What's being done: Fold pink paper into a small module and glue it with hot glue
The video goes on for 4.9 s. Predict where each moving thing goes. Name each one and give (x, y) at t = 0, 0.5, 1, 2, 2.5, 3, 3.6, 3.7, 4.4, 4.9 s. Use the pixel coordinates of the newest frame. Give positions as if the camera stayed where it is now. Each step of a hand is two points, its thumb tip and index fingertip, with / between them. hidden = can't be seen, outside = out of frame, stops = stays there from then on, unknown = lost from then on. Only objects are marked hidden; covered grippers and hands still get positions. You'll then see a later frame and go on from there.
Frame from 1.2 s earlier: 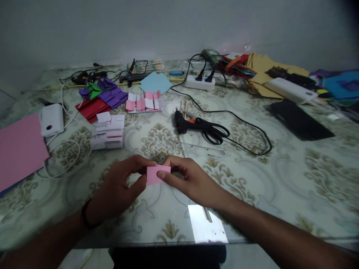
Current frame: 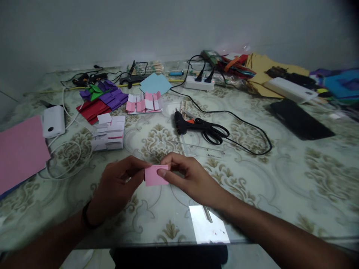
small folded pink paper: (156, 175) (160, 176) (162, 173) (161, 178) (161, 181) (155, 170) (153, 176) (150, 172) stops
left hand: (148, 170)/(151, 170) (155, 175)/(149, 176) (154, 171)/(158, 176) (156, 173)/(159, 192) (157, 176)/(155, 195) (144, 154)/(147, 169) (149, 169)/(143, 172) (148, 165)/(141, 168) (148, 164)/(146, 160) (146, 162)/(146, 162)
right hand: (154, 172)/(160, 174) (156, 171)/(163, 174) (155, 172)/(158, 166) (155, 170)/(166, 176) (157, 169)/(165, 175) (155, 169)/(159, 159) (153, 173)/(159, 176) (154, 175)/(157, 170) (164, 182)/(146, 169) (161, 178)/(151, 169)

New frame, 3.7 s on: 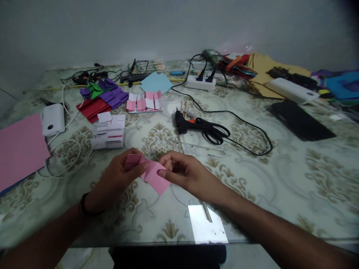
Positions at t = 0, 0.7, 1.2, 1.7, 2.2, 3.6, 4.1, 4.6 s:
small folded pink paper: (150, 171) (149, 171) (150, 169) (149, 169) (155, 176) (162, 182) (156, 174) (149, 171)
left hand: (148, 164)/(142, 167) (149, 163)/(147, 159) (147, 162)/(146, 161) (147, 162)/(145, 164) (147, 169)/(147, 171) (159, 184)/(155, 182) (150, 171)/(148, 181) (148, 167)/(147, 178)
right hand: (154, 174)/(158, 169) (164, 181)/(146, 168) (162, 177)/(152, 169) (162, 170)/(163, 175) (161, 171)/(163, 171) (161, 173)/(157, 175) (161, 175)/(158, 163) (156, 177)/(150, 168)

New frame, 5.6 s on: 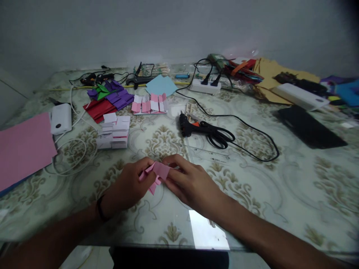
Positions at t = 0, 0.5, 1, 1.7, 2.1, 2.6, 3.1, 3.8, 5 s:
small folded pink paper: (156, 174) (166, 167) hidden (208, 47) hidden hidden (208, 34) (164, 48) (205, 61)
left hand: (152, 171)/(153, 177) (155, 160)/(158, 158) unknown
right hand: (161, 177)/(161, 177) (171, 177)/(164, 189) unknown

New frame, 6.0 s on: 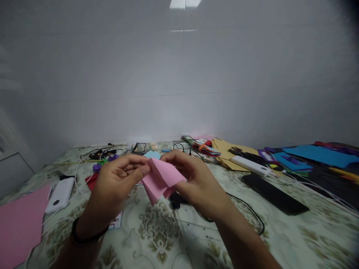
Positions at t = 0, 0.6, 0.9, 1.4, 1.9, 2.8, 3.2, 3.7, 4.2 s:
small folded pink paper: (160, 179) (156, 181) (158, 176) (158, 181) (167, 238) outside outside (158, 255) (161, 260)
left hand: (154, 167)/(153, 164) (152, 167)/(151, 159) (156, 169)/(149, 161) (158, 168)/(154, 172) (156, 260)/(156, 216) outside (147, 263)/(155, 248) (148, 250)/(153, 247) (155, 250)/(153, 235)
right hand: (160, 175)/(156, 170) (155, 174)/(154, 169) (158, 167)/(161, 170) (158, 165)/(156, 171) (171, 217)/(177, 231) outside outside (163, 237)/(170, 251) (159, 249)/(169, 260)

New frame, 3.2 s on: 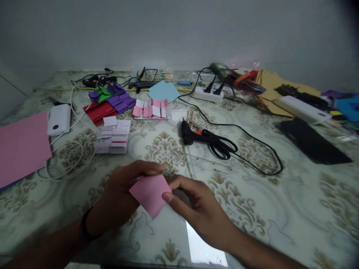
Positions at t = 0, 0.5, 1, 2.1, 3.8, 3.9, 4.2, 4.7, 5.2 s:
small folded pink paper: (151, 194) (165, 179) (166, 182) (163, 190) (167, 186) (166, 187) (167, 197) (169, 205) (173, 193)
left hand: (152, 186)/(164, 177) (154, 175)/(159, 173) (160, 174)/(158, 163) (159, 174)/(145, 189) (159, 173)/(152, 181) (158, 173)/(150, 183) (160, 179)/(155, 187) (163, 187)/(155, 195) (160, 181)/(155, 185)
right hand: (159, 192)/(166, 202) (172, 168)/(176, 176) (167, 176)/(174, 182) (171, 173)/(172, 181) (170, 176)/(176, 182) (169, 178)/(177, 185) (169, 181)/(172, 189) (166, 187)/(169, 195) (171, 175)/(176, 181)

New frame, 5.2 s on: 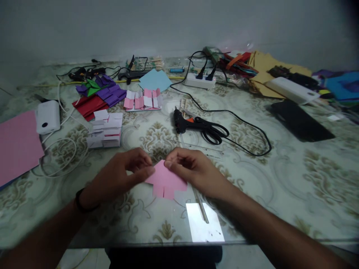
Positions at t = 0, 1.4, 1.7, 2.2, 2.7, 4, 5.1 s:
small folded pink paper: (165, 179) (159, 182) (157, 190) (157, 195) (147, 177) (160, 188) (164, 181)
left hand: (153, 169)/(149, 173) (153, 168)/(144, 183) (156, 173)/(153, 185) (154, 174)/(150, 189) (145, 160)/(147, 169) (150, 174)/(147, 181) (158, 178)/(149, 183)
right hand: (162, 163)/(168, 168) (164, 169)/(168, 171) (161, 175)/(166, 177) (162, 179)/(168, 180) (168, 165)/(171, 166) (158, 174)/(161, 178) (160, 164)/(164, 169)

